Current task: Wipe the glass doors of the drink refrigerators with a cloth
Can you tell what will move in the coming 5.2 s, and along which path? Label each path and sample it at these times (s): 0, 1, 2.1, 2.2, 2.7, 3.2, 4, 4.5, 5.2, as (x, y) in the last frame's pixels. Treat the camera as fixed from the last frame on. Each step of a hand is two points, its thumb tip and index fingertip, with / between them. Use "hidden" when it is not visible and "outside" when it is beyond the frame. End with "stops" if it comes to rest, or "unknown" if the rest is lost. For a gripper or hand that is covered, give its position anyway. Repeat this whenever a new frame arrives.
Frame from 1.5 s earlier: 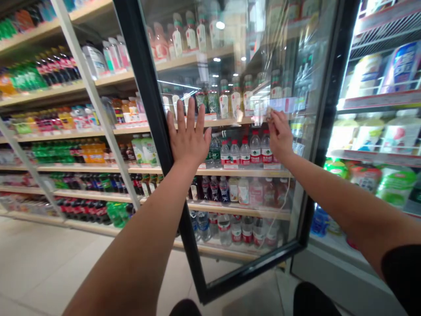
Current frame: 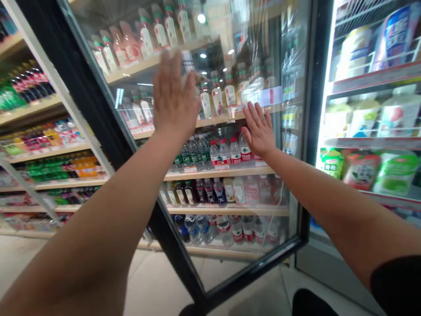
crumpled beige cloth: (178, 75) (217, 127) (174, 97) (215, 136) (204, 118) (179, 106) (211, 127) (244, 111) (214, 108)
left hand: (202, 107)/(201, 79) (204, 130)/(219, 113) (200, 129)/(194, 101) (218, 151)/(226, 130) (214, 142)/(219, 119) (201, 136)/(204, 111) (220, 154)/(227, 131) (251, 134)/(258, 106) (209, 117)/(207, 86)
right hand: (243, 128)/(242, 107) (245, 129)/(243, 108) (246, 129)/(245, 108) (246, 129)/(244, 108) (247, 129)/(245, 109) (248, 129)/(245, 110) (248, 129)/(245, 109) (240, 140)/(237, 120) (216, 125)/(216, 104)

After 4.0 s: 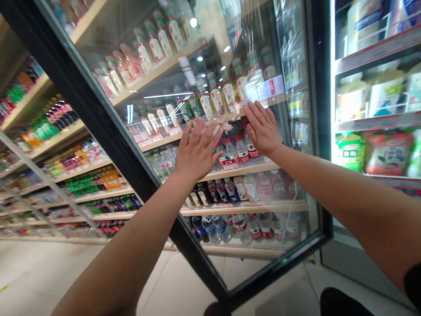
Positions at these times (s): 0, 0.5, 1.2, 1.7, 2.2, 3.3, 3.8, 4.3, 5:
crumpled beige cloth: (210, 130) (242, 109) (211, 110) (218, 101) (228, 76) (234, 73) (254, 57) (267, 54) (224, 85)
left hand: (223, 155)/(227, 131) (251, 131)/(255, 101) (208, 120)/(201, 89) (212, 119)/(207, 88) (212, 119)/(209, 88) (214, 120)/(208, 88) (217, 118)/(209, 88) (213, 120)/(207, 88) (193, 121)/(174, 87)
right hand: (249, 126)/(243, 106) (242, 138)/(237, 118) (215, 127)/(212, 106) (226, 118)/(215, 95) (234, 99)/(223, 79) (237, 94)/(232, 71) (256, 82)/(257, 58) (264, 69)/(266, 47) (232, 105)/(220, 83)

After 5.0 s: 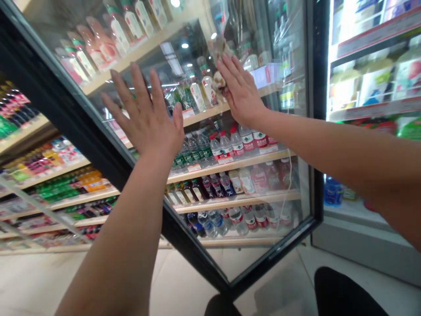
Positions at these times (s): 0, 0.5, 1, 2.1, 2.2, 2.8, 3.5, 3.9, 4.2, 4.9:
crumpled beige cloth: (220, 68) (211, 26) (201, 43) (226, 24) (220, 16) (204, 45) (187, 32) (186, 38) (196, 61) (251, 64)
left hand: (187, 108)/(160, 64) (183, 110)/(154, 72) stops
right hand: (229, 92)/(215, 64) (230, 50)/(216, 10) (219, 66)/(200, 31) (222, 55)/(216, 17) (218, 51)/(213, 12) (213, 70)/(197, 36) (212, 54)/(191, 13) (208, 65)/(187, 26) (214, 90)/(194, 62) (253, 83)/(247, 56)

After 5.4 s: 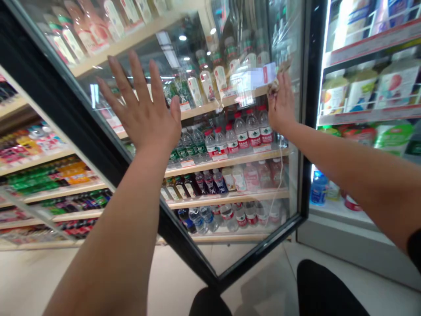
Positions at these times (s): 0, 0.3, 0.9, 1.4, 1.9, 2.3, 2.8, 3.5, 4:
crumpled beige cloth: (278, 79) (276, 86) (243, 91) (226, 64) (215, 73) (206, 58) (211, 83) (197, 61) (211, 74)
black-framed glass refrigerator door: (195, 104) (195, 104) (196, 111) (192, 112) (198, 119) (197, 117) (196, 118) (200, 114) (206, 117)
left hand: (179, 103)/(156, 59) (179, 104)/(156, 58) (173, 104)/(152, 57) (176, 101)/(153, 58) (177, 101)/(153, 59) (176, 104)/(151, 60) (191, 141)/(169, 106) (186, 137)/(167, 109) (188, 138)/(168, 109)
right hand: (273, 93)/(279, 74) (270, 103)/(275, 83) (243, 105)/(239, 82) (231, 83)/(229, 57) (219, 90)/(216, 64) (215, 83)/(212, 54) (214, 102)/(208, 74) (203, 85)/(196, 49) (216, 96)/(211, 66)

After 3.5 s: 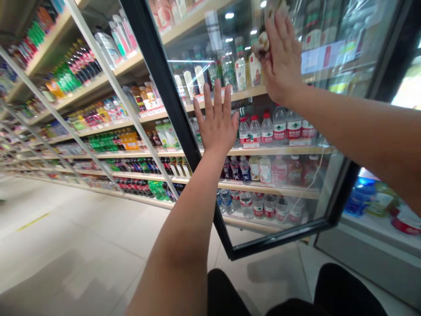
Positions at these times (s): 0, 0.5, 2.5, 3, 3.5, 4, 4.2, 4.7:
crumpled beige cloth: (266, 37) (277, 51) (336, 97) (341, 89) (299, 101) (248, 115) (247, 119) (235, 116)
black-framed glass refrigerator door: (260, 92) (265, 96) hidden hidden hidden (259, 133) (260, 131) (262, 130)
right hand: (265, 63)/(269, 23) (275, 76)/(279, 42) (333, 111)/(344, 88) (333, 94)/(353, 83) unknown

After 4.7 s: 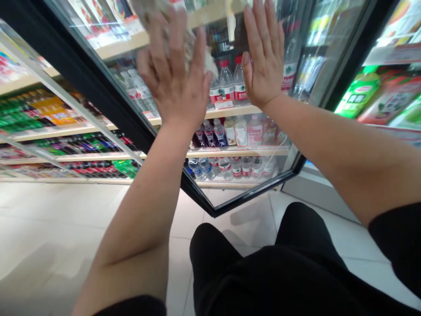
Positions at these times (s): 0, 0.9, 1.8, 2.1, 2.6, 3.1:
crumpled beige cloth: (176, 39) (186, 48) outside (179, 34) (159, 5) outside
black-framed glass refrigerator door: (227, 75) (224, 74) (211, 43) outside outside outside
left hand: (206, 76)/(201, 25) (210, 93)/(214, 52) (185, 63)/outside (204, 75)/(211, 6) (202, 59)/outside (177, 54)/outside
right hand: (246, 54)/(247, 13) (244, 52)/(245, 14) (246, 57)/(243, 12) (243, 58)/(242, 2) (234, 40)/outside (185, 49)/outside

